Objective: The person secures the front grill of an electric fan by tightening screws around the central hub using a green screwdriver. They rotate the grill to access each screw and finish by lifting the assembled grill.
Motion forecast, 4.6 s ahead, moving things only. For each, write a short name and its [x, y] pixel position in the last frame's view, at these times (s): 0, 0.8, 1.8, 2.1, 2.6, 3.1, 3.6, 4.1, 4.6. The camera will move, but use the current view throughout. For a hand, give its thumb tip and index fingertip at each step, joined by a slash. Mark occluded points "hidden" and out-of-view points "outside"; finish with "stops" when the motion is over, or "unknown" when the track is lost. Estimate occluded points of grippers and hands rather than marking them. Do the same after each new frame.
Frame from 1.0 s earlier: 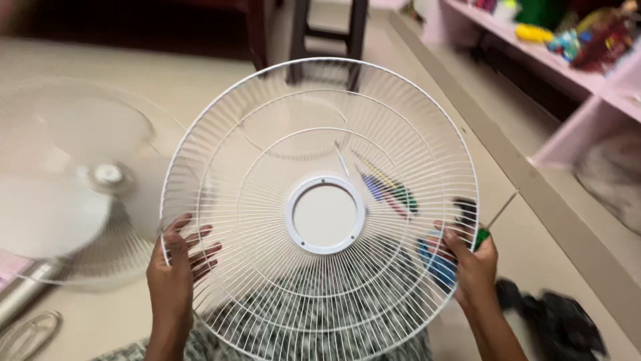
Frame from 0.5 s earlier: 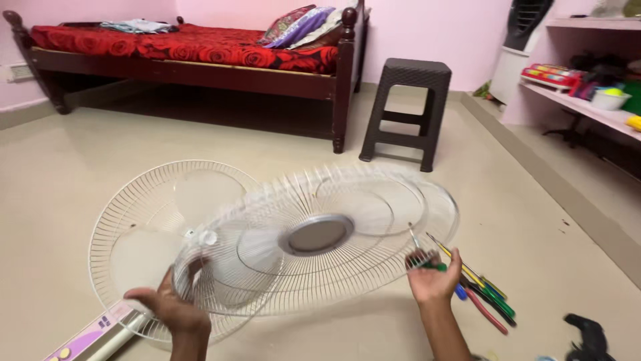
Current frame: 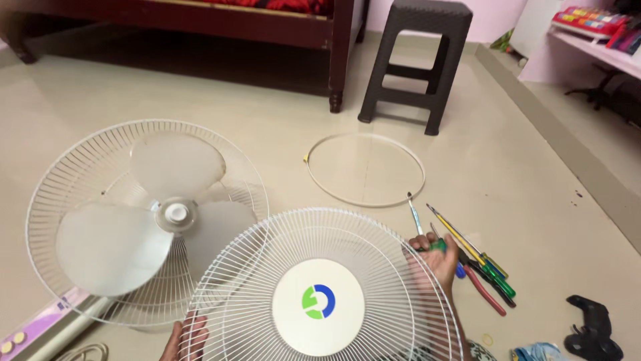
white front fan grill with logo: [319, 303] [311, 307] [311, 281] [275, 238] [225, 212] [214, 208] [268, 249] [242, 330] [244, 325]
small green screwdriver: [434, 246] [400, 264] stops
fan body with blades and rear grill: [160, 226] [160, 226] [160, 226] [160, 226] [160, 226] [175, 232] [227, 267] [219, 305] [218, 296]
left hand: [176, 313]/[198, 306] [159, 348]/[181, 336] [162, 330]/[192, 314] [158, 275]/[150, 270] [134, 219]/[88, 220] [102, 207]/[75, 218] [166, 216]/[148, 208] [178, 243]/[189, 225] [172, 243]/[188, 227]
right hand: [435, 233]/[431, 239] [327, 276]/[328, 236] [422, 274]/[420, 279] [364, 229]/[364, 234] [300, 208]/[299, 214] [299, 204]/[305, 218] [402, 270]/[410, 292] [418, 275]/[425, 292] [316, 204]/[314, 214]

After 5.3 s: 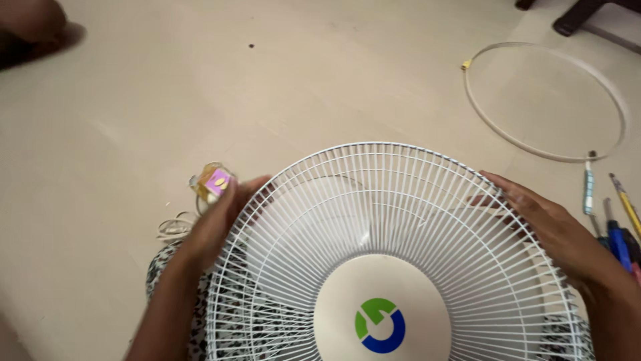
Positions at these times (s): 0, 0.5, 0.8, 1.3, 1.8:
white front fan grill with logo: [383, 313] [376, 304] [378, 306] [367, 310] [364, 316]
fan body with blades and rear grill: [361, 291] [332, 300] [330, 309] [327, 304] [360, 308]
left hand: [231, 179]/[268, 182] [189, 289]/[202, 256] [201, 298]/[198, 265] [189, 309]/[195, 276] [229, 203]/[238, 182]
right hand: [504, 187]/[495, 185] [502, 184]/[489, 177] [501, 181]/[486, 175] [485, 183]/[474, 172] [516, 206]/[494, 191]

